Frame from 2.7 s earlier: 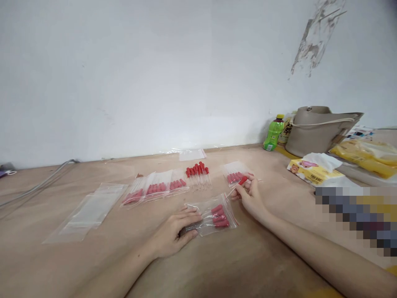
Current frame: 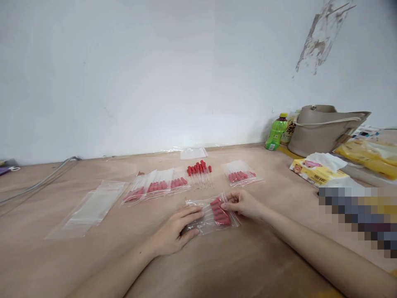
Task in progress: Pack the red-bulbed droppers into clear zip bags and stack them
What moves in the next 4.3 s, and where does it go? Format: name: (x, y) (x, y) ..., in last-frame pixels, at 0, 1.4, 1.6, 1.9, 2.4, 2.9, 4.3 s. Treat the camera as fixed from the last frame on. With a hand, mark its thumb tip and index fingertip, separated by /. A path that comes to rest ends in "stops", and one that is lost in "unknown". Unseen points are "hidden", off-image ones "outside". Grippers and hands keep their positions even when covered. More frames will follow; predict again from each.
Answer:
clear zip bag of droppers: (213, 214) (236, 171) stops
clear zip bag: (99, 204) hidden hidden (117, 174) (211, 227) (203, 214) (197, 211)
red-bulbed dropper: (211, 174) (213, 174) (217, 172) (224, 169) (234, 189) (233, 191) (216, 214)

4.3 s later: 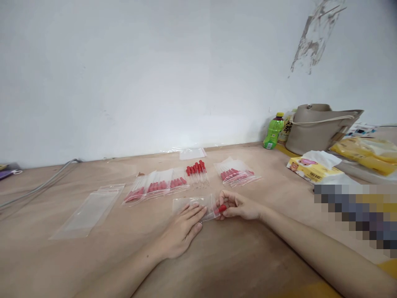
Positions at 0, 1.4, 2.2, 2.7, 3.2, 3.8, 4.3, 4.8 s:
clear zip bag: (195, 209) (203, 208) stops
red-bulbed dropper: (215, 212) (210, 218) stops
red-bulbed dropper: hidden hidden (205, 167) (228, 172) (223, 200) (209, 211) (207, 214) (206, 214)
red-bulbed dropper: hidden hidden hidden hidden (216, 170) (216, 170) (216, 170) (223, 176)
left hand: (202, 226)/(209, 209) (195, 229)/(201, 218) (193, 225)/(193, 224) (194, 226)/(197, 219) (194, 226)/(199, 208) (194, 226)/(200, 209) (193, 226)/(195, 219) (194, 227)/(197, 218)
right hand: (225, 215)/(224, 206) (220, 201)/(223, 203) (202, 164)/(204, 164) (227, 164)/(227, 157) (231, 190)/(231, 189) (220, 206)/(222, 208) (223, 174)/(223, 175) unknown

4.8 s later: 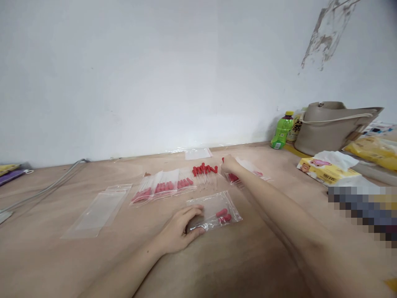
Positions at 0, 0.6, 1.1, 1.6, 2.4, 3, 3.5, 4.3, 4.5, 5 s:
red-bulbed dropper: (231, 177) (241, 186) (232, 196) (217, 210) stops
red-bulbed dropper: hidden hidden hidden (218, 174) (217, 171) (246, 182) (237, 193) (220, 203) (215, 205) (213, 208)
left hand: (203, 230)/(205, 220) (202, 229)/(209, 218) (203, 229)/(208, 210) (203, 229)/(208, 209) (202, 228)/(210, 214) (202, 229)/(209, 214) (202, 228)/(208, 208) stops

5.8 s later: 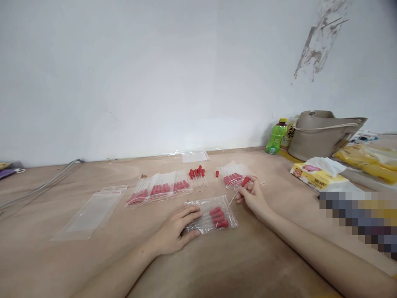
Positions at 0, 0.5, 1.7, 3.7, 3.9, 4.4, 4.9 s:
clear zip bag: (211, 214) (213, 214) (213, 215) (224, 176) stops
clear zip bag: hidden hidden hidden (101, 200) (147, 191) (198, 208) (194, 212)
stack of empty zip bags: (90, 214) (90, 214) (90, 214) (94, 207) (142, 195) (176, 210) (138, 178)
red-bulbed dropper: (240, 190) (224, 200) (208, 209) hidden hidden hidden hidden
red-bulbed dropper: hidden hidden hidden (210, 171) (221, 176) (230, 196) (225, 206)
left hand: (198, 233)/(205, 215) (197, 232)/(203, 210) (198, 232)/(203, 208) (127, 189)/(126, 188) (157, 196)/(163, 187) (199, 218)/(202, 206) (141, 179)/(143, 161)
right hand: (238, 186)/(245, 176) (232, 196)/(234, 194) (222, 202)/(220, 202) (211, 171)/(213, 174) (221, 178)/(221, 179) (224, 187)/(225, 199) (220, 200)/(220, 214)

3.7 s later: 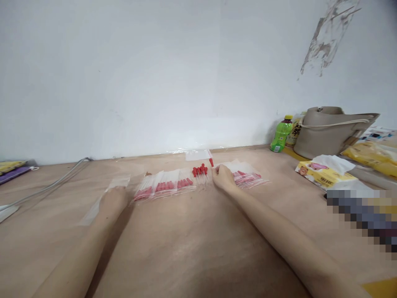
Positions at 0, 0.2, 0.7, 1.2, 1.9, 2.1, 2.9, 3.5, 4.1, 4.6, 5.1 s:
clear zip bag: (109, 195) (152, 188) (201, 204) (197, 209) (203, 206) (202, 207) (200, 210) (201, 210) (206, 206) stops
stack of empty zip bags: (102, 202) (147, 191) (180, 206) (144, 175) (127, 197) stops
red-bulbed dropper: (213, 169) (224, 174) (233, 193) (228, 203) (233, 192) (241, 188) (227, 199) (215, 214) (218, 207) (214, 204) (214, 206)
left hand: (133, 186)/(132, 185) (161, 193)/(167, 184) (202, 214)/(205, 203) (146, 176)/(148, 159) (193, 207)/(199, 195) (204, 220)/(209, 202) (205, 223)/(210, 204) (206, 224)/(210, 205) (199, 220)/(206, 206) (200, 220)/(207, 208) (200, 220)/(208, 208)
right hand: (214, 169)/(216, 172) (224, 175)/(224, 176) (227, 185)/(228, 196) (223, 197)/(223, 210) (229, 187)/(225, 190) (233, 184)/(239, 176) (229, 196)/(231, 196) (222, 214)/(222, 211) (223, 201)/(227, 202) (226, 200)/(226, 193) (227, 202)/(228, 198)

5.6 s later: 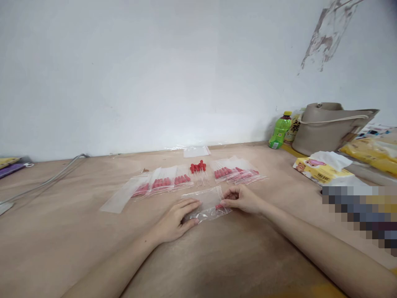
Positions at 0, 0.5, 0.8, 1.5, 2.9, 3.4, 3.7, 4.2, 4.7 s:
red-bulbed dropper: (213, 209) (211, 209) (209, 211) (207, 213) (207, 214) (207, 214) (208, 216) stops
red-bulbed dropper: hidden hidden hidden hidden (226, 194) (212, 207) (209, 212) stops
red-bulbed dropper: hidden hidden hidden hidden hidden hidden hidden (206, 172) (220, 170)
right hand: (223, 203)/(223, 203) (221, 201)/(228, 202) (221, 195)/(227, 199) (219, 182)/(221, 185) (234, 185)/(238, 186) (221, 204)/(222, 204) (222, 205)/(223, 211) (210, 173)/(211, 167) (218, 171)/(221, 158)

